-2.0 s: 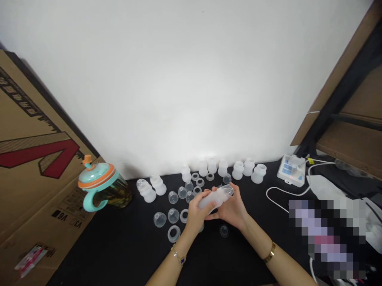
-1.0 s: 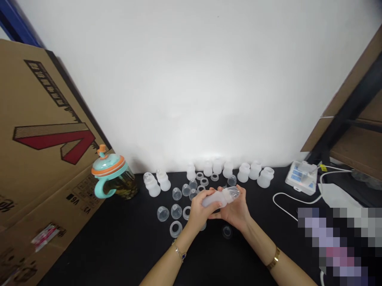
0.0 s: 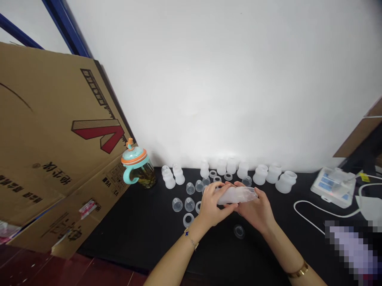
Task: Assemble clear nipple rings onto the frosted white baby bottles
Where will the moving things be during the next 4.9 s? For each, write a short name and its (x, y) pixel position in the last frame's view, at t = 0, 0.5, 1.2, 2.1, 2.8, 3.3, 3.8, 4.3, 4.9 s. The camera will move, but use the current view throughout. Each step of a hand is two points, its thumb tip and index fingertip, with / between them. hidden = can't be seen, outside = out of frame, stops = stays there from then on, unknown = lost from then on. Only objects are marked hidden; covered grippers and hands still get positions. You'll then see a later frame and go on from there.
frosted baby bottle with clear cap: (237, 195) (216, 184) (190, 173) (175, 178) stops
left hand: (235, 205)/(232, 185) (218, 184)/(217, 181) (194, 174)/(188, 169) (181, 182)/(173, 181) (178, 182)/(170, 181) (177, 184)/(169, 182) (198, 180)/(193, 182) (214, 191)/(210, 190) (224, 200)/(219, 203)
right hand: (252, 186)/(237, 183) (249, 181)/(237, 181) (251, 181)/(246, 182) (250, 182)/(246, 182) (251, 181)/(246, 183) (249, 182)/(245, 184) (246, 183)/(242, 186) (241, 184)/(238, 188) (271, 176)/(270, 177)

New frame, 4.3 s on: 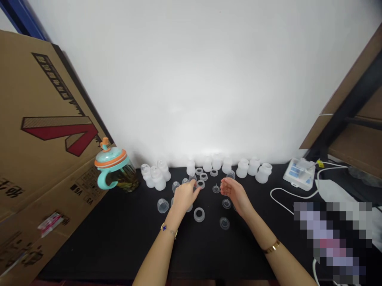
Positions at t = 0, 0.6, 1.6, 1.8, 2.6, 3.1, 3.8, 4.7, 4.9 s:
translucent screw ring: (199, 214) (199, 214) (199, 214) (199, 214) (208, 207) stops
left hand: (200, 188)/(196, 187) (210, 195)/(206, 199) (217, 202)/(213, 205) (216, 201)/(208, 206) (217, 213)/(204, 216) (209, 191)/(204, 197) stops
right hand: (225, 178)/(222, 182) (251, 168)/(251, 170) (232, 184)/(231, 184) (233, 184)/(231, 184) (234, 183)/(232, 184) (233, 182)/(232, 184) (232, 178)/(235, 184) (233, 181)/(238, 189) (233, 181)/(238, 189)

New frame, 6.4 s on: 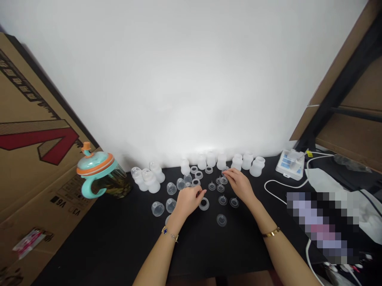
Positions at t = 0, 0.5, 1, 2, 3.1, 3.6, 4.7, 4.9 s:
translucent screw ring: (204, 204) (204, 204) (204, 204) (204, 204) (205, 196) (206, 193) (203, 182) (204, 183)
clear silicone nipple: (223, 200) (223, 200) (223, 200) (223, 200) (223, 200) (222, 198) (212, 186) (212, 185)
left hand: (204, 190)/(200, 196) (204, 190)/(201, 196) (204, 190)/(201, 196) (210, 195)/(205, 199) (210, 200)/(204, 194) (211, 196)/(206, 190) (204, 186)/(201, 176) (205, 187)/(202, 177)
right hand: (226, 174)/(221, 174) (223, 177)/(218, 177) (222, 180)/(218, 180) (223, 181)/(219, 182) (226, 198)/(226, 199) (222, 199)/(221, 197) (215, 187)/(213, 183) (214, 184)/(213, 181)

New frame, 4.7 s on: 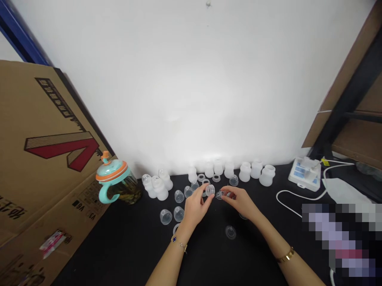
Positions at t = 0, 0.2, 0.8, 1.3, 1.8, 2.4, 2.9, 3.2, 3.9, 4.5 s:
left hand: (211, 194)/(208, 184) (212, 195)/(209, 185) (213, 196)/(209, 187) (214, 197)/(211, 192) (215, 199)/(213, 192) (215, 198)/(214, 193) (211, 195)/(213, 193) (210, 195)/(213, 193) (211, 195)/(214, 195) (210, 193)/(212, 191)
right hand: (222, 196)/(220, 192) (222, 193)/(220, 190) (221, 191)/(219, 188) (219, 194)/(217, 189) (219, 196)/(216, 189) (219, 192)/(217, 190) (218, 194)/(215, 186) (215, 204)/(214, 189) stops

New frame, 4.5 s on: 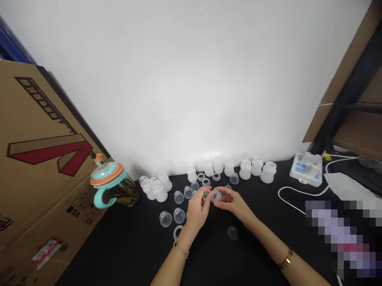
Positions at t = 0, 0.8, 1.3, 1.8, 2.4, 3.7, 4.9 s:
left hand: (210, 194)/(213, 191) (210, 190)/(210, 195) (211, 191)/(213, 196) (215, 195)/(216, 193) (214, 196)/(215, 193) (213, 197)/(215, 194) (217, 198)/(213, 194)
right hand: (215, 204)/(214, 190) (217, 198)/(214, 192) (217, 197)/(214, 195) (217, 194)/(217, 193) (218, 198)/(216, 194) (217, 198)/(214, 197) (218, 195)/(217, 192)

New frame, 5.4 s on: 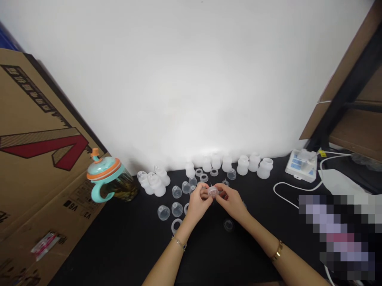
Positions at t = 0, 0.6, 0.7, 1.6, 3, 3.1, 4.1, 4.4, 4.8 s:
right hand: (215, 195)/(212, 189) (214, 195)/(213, 195) (214, 195)/(213, 195) (214, 195)/(214, 197) stops

